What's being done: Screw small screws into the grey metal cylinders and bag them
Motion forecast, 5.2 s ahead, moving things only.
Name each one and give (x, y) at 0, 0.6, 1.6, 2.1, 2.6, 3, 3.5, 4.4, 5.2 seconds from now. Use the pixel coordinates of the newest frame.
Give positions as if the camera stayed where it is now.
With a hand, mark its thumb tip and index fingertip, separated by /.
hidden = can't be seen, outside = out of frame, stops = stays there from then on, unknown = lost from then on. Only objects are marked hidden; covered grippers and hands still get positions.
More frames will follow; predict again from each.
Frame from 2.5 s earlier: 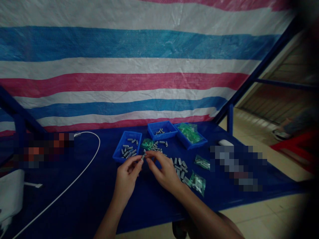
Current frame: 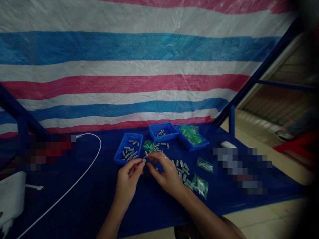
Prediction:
small silver screw: (145, 160) (145, 159) (145, 163) (146, 160) (145, 162) (153, 152) hidden hidden hidden
left hand: (144, 164)/(145, 161) (143, 163)/(144, 158) (143, 162)/(146, 163) (146, 163)/(146, 159) (145, 163)/(143, 158) (142, 163)/(144, 158) (148, 166)/(151, 163) (147, 168)/(151, 163) (151, 166)/(151, 167)
right hand: (150, 164)/(147, 157) (147, 161)/(145, 163) (150, 167)/(145, 165) (153, 161)/(149, 158) (147, 166)/(145, 161) (156, 155)/(153, 151) (158, 139)/(155, 134) (154, 156)/(152, 158) (154, 168)/(149, 164)

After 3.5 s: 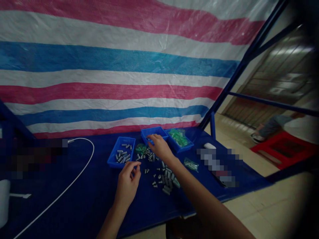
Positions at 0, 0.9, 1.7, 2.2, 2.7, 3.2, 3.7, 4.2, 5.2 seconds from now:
right hand: (150, 142)/(147, 138) (146, 158)/(144, 160) (145, 168)/(141, 164) (146, 167)/(142, 163) (140, 165)/(137, 163) (140, 166)/(137, 163) (140, 166)/(138, 164) (140, 166)/(138, 166) (141, 166)/(139, 166)

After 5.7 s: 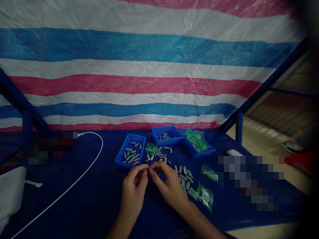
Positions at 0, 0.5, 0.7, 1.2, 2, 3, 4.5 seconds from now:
small silver screw: (149, 167) (151, 167) (150, 167) (150, 169) (148, 165) (166, 136) hidden
green plastic bag of metal parts: (151, 149) (151, 149) (151, 149) (151, 149) (151, 149) (151, 149) (159, 159)
left hand: (146, 170)/(149, 166) (148, 168)/(150, 168) (148, 168)/(151, 169) (148, 167)/(152, 171) (147, 168)/(147, 163) (155, 175)/(156, 170) (150, 171)/(149, 165)
right hand: (152, 170)/(150, 170) (153, 170)/(152, 168) (153, 170)/(153, 169) (153, 172)/(152, 173) (155, 169)/(153, 167) (167, 139)/(165, 139) (164, 160)/(162, 163)

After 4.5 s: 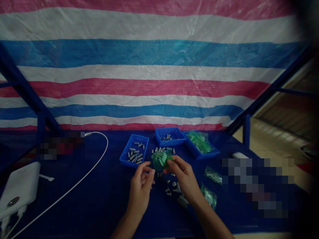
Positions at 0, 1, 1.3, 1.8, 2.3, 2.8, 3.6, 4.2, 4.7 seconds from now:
green plastic bag of metal parts: (161, 159) (158, 162) (157, 161) (155, 164) (153, 162) (152, 162) (157, 162) (202, 140) (198, 142)
left hand: (153, 170)/(151, 164) (154, 167)/(153, 177) (152, 166)/(150, 163) (151, 166)/(147, 156) (147, 166)/(148, 163) (149, 165)/(145, 156) (149, 166)/(149, 165) (152, 170)/(152, 166) (149, 169)/(149, 162)
right hand: (166, 160)/(164, 163) (161, 160)/(167, 169) (162, 160)/(167, 172) (159, 162)/(159, 154) (162, 163)/(158, 161) (158, 169)/(157, 170) (158, 165)/(158, 168) (205, 141)/(202, 134) (202, 148)/(199, 143)

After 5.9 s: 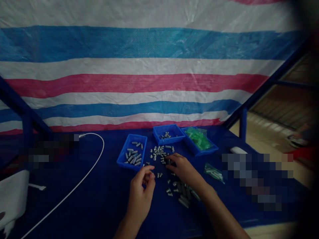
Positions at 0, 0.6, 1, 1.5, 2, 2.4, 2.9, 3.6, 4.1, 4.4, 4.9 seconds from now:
grey metal cylinder: (168, 162) (156, 167) (151, 167) (149, 165) (152, 162) (153, 166) (156, 168) (148, 165) (158, 163) (153, 168) (153, 166)
left hand: (153, 173)/(155, 168) (156, 172)/(156, 169) (151, 169)/(150, 166) (147, 168)/(148, 163) (150, 168)/(151, 162) (149, 167)/(152, 167) (152, 169)/(153, 162) (150, 169)/(147, 158) (151, 170)/(151, 163) (155, 171)/(155, 168) (151, 168)/(152, 168)
right hand: (168, 165)/(164, 159) (158, 170)/(155, 157) (153, 173)/(148, 160) (152, 164)/(147, 166) (154, 164)/(150, 163) (154, 172)/(151, 161) (156, 171)/(152, 165) (157, 161)/(154, 158) (156, 165)/(152, 160) (156, 171)/(149, 164) (157, 165)/(151, 161)

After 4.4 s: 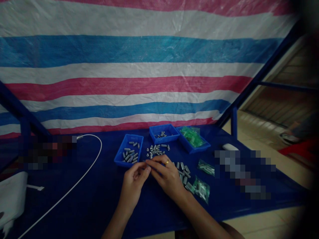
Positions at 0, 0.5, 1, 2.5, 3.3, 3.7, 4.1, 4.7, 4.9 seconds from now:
grey metal cylinder: (149, 164) (149, 163) (151, 171) (147, 164) (152, 164) (155, 160) (147, 165) (148, 164) (150, 167)
left hand: (150, 167)/(151, 165) (146, 164)/(148, 165) (140, 162)/(142, 163) (150, 167)/(151, 169) (143, 218)/(154, 178) (148, 169)/(154, 168) (146, 166)/(150, 167) (146, 170)/(150, 166) (145, 170)/(148, 164)
right hand: (151, 167)/(145, 161) (152, 162)/(147, 159) (150, 175)/(149, 166) (161, 168)/(157, 164) (152, 164)/(150, 166) (155, 162)/(149, 156) (150, 169)/(143, 162) (149, 166)/(147, 164) (148, 169)/(144, 164)

